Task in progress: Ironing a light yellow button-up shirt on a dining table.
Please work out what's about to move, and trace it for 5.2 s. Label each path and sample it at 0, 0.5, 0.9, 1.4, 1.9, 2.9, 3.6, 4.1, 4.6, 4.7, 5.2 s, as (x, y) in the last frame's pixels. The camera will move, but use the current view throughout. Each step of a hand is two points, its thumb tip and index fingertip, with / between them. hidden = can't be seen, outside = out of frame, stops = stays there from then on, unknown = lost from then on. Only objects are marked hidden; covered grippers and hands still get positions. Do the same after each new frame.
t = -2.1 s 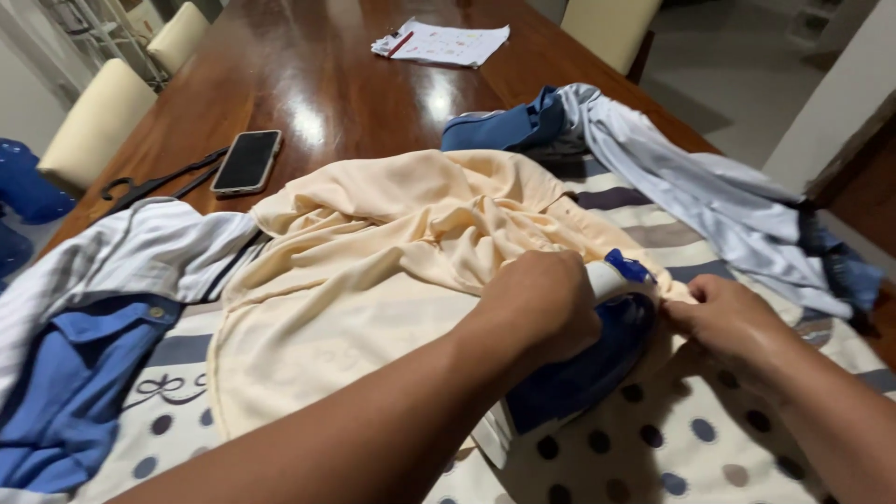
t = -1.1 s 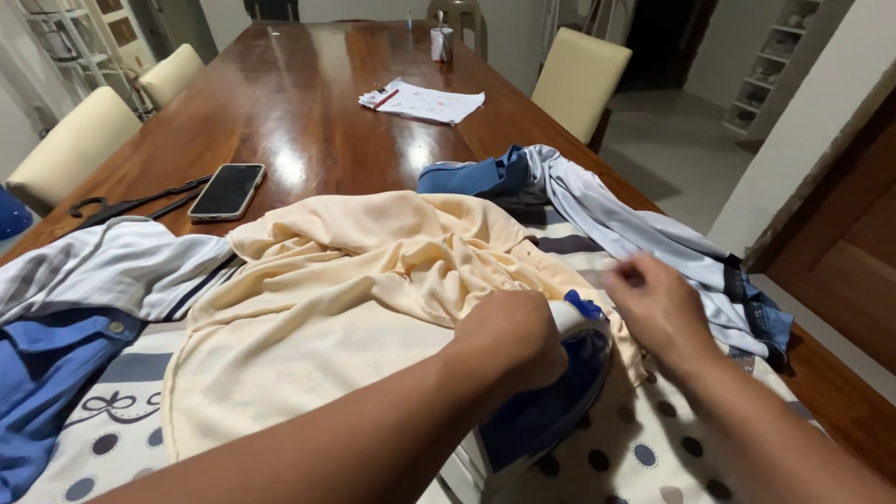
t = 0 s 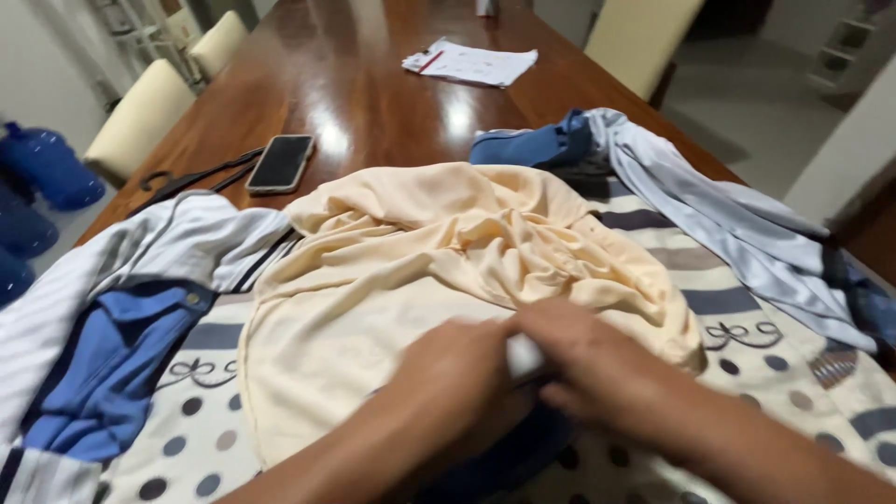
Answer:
blue and white clothes iron: (497, 427) (358, 420) (300, 383) (219, 468) (216, 400) (218, 401) (279, 415) (278, 361) (194, 425) (205, 426) (140, 459)
light yellow button-up shirt: (455, 287) (455, 287) (455, 287) (455, 287) (455, 287) (455, 287) (455, 287) (433, 308) (429, 309) (429, 311) (396, 323)
left hand: (519, 395)/(510, 355) (378, 384)/(384, 342) (303, 342)/(311, 306) (240, 417)/(241, 371) (242, 365)/(239, 321) (233, 372)/(241, 325) (287, 391)/(307, 344) (273, 347)/(279, 319) (183, 412)/(202, 371) (192, 410)/(214, 368) (130, 446)/(160, 397)
right hand: (541, 395)/(496, 337) (400, 353)/(375, 328) (326, 320)/(309, 299) (248, 378)/(226, 359) (258, 346)/(225, 310) (265, 346)/(238, 312) (334, 360)/(304, 321) outside outside outside outside

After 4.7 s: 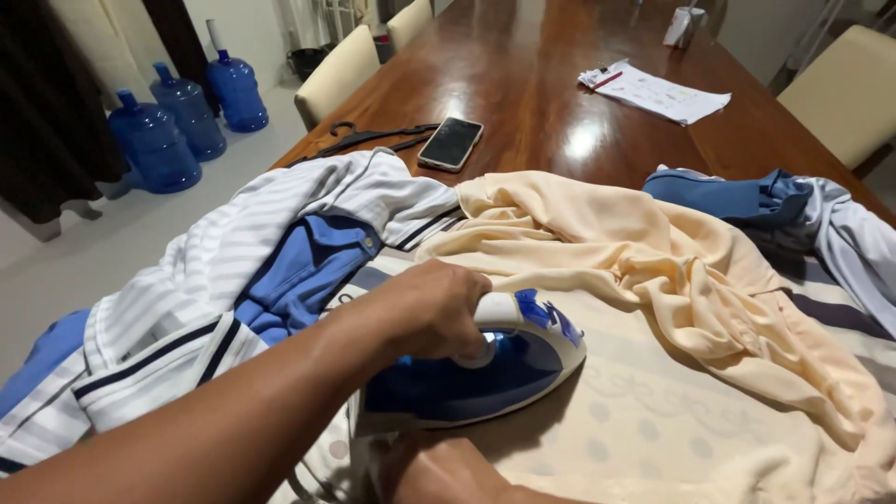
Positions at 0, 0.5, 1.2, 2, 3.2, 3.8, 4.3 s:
blue and white clothes iron: (469, 364) (420, 371) (522, 423) (553, 380) (659, 394) (511, 366) (605, 425)
light yellow button-up shirt: (619, 329) (618, 331) (606, 308) stops
left hand: (470, 347)/(478, 316) (425, 358)/(437, 325) (541, 401)/(544, 360) (577, 361)/(580, 318) (660, 371)/(659, 347) (527, 343)/(535, 307) (619, 395)/(641, 365)
right hand: (402, 494)/(411, 494) (402, 502)/(407, 495) (570, 397)/(565, 359) (602, 346)/(579, 295) (707, 361)/(693, 319) (555, 326)/(543, 289) (663, 389)/(647, 349)

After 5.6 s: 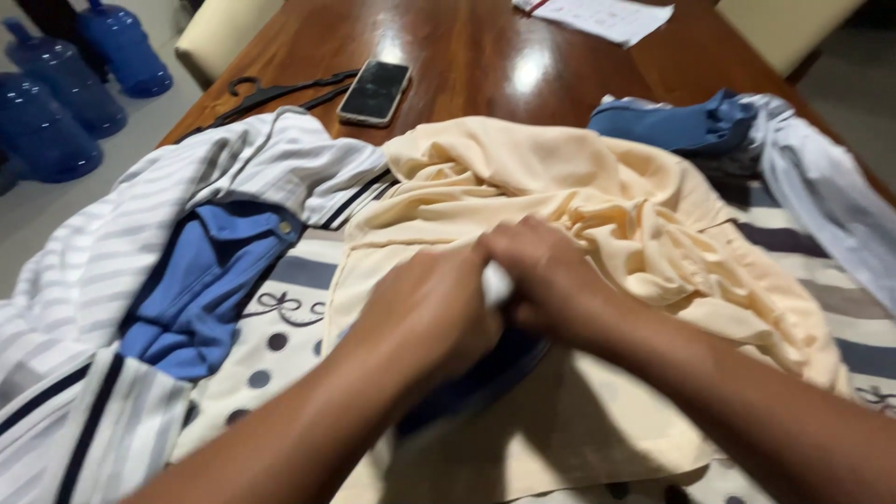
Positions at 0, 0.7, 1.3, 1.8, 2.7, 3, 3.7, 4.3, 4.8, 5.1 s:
blue and white clothes iron: (469, 357) (338, 474) (395, 351) (380, 315) (386, 284) (473, 320) (485, 357) (323, 413) (624, 386) (410, 438)
left hand: (478, 311)/(476, 285) (337, 436)/(344, 403) (417, 334)/(422, 298) (400, 294)/(400, 251) (397, 272)/(395, 226) (477, 305)/(483, 272) (495, 325)/(513, 283) (352, 381)/(352, 337) (649, 361)/(646, 327) (423, 400)/(447, 353)
right hand: (515, 303)/(484, 260) (395, 419)/(375, 378) (448, 297)/(420, 269) (420, 269)/(399, 234) (415, 240)/(394, 210) (521, 273)/(499, 250) (537, 311)/(506, 259) (379, 348)/(355, 307) (698, 345)/(663, 292) (476, 378)/(446, 329)

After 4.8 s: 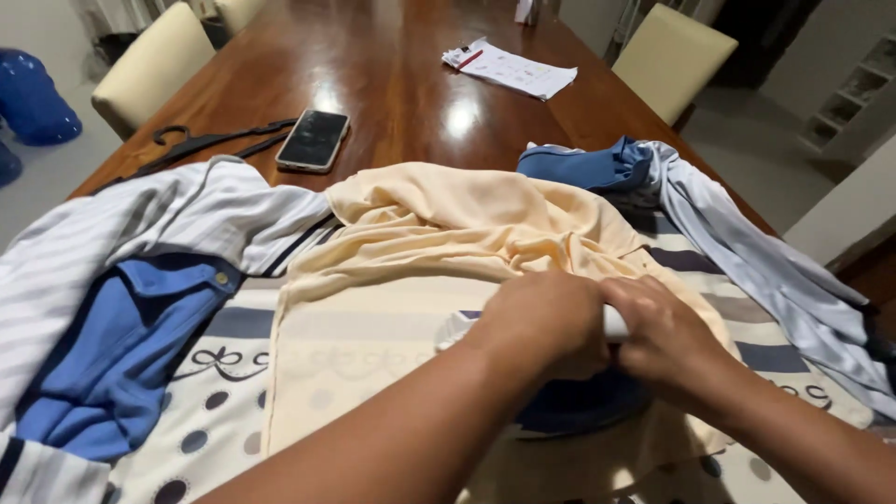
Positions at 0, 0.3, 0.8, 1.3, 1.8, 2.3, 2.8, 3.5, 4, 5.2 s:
blue and white clothes iron: (567, 381) (378, 451) (524, 352) (349, 449) (447, 295) outside (626, 379) (377, 463) (589, 399) outside
left hand: (584, 353)/(579, 325) (389, 410)/(409, 366) (540, 324)/(535, 292) (372, 407)/(362, 377) (456, 274)/(460, 242) (261, 463)/(256, 413) (640, 353)/(639, 321) (401, 426)/(415, 368) (618, 366)/(620, 330) (357, 462)/(347, 433)
right hand: (622, 339)/(590, 296) (436, 387)/(407, 342) (560, 305)/(533, 263) (415, 378)/(388, 340) (483, 254)/(472, 234) (293, 434)/(275, 386) (670, 340)/(647, 288) (433, 402)/(409, 356) (612, 354)/(606, 298) (401, 453)/(381, 389)

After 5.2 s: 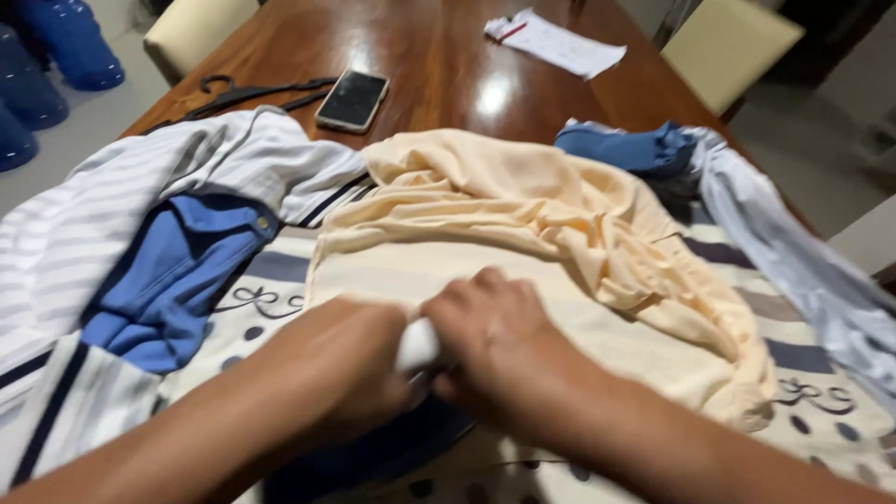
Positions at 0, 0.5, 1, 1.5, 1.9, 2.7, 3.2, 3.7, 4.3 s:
blue and white clothes iron: (378, 427) (510, 295) (366, 421) (497, 274) (310, 407) (348, 256) (435, 236) (360, 346) (471, 250)
left hand: (407, 384)/(396, 362) (540, 259)/(526, 241) (380, 385)/(355, 360) (514, 242)/(506, 225) (345, 353)/(325, 329) (367, 234)/(371, 202) (461, 215)/(448, 200) (396, 311)/(389, 274) (491, 224)/(480, 207)
right hand: (445, 383)/(432, 324) (556, 246)/(534, 216) (407, 354)/(389, 325) (539, 231)/(524, 200) (360, 323)/(347, 295) (393, 212)/(382, 179) (479, 206)/(466, 171) (418, 280)/(399, 248) (515, 220)/(498, 188)

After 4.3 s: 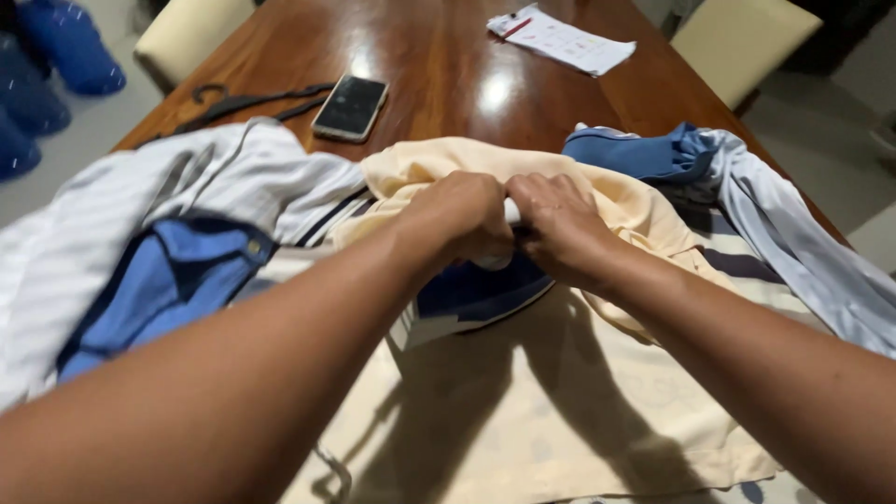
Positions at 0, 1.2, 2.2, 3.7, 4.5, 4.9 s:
blue and white clothes iron: (479, 276) (407, 383) (327, 469) (487, 317) (479, 255) (295, 325)
left hand: (500, 249)/(488, 229) (465, 287)/(412, 357) (387, 360)/(337, 435) (542, 222)/(506, 277) (528, 175)/(487, 219) (351, 234)/(317, 293)
right hand: (525, 241)/(506, 209) (489, 308)/(448, 281) (421, 391)/(387, 359) (555, 261)/(522, 240) (541, 212)/(520, 191) (362, 274)/(350, 242)

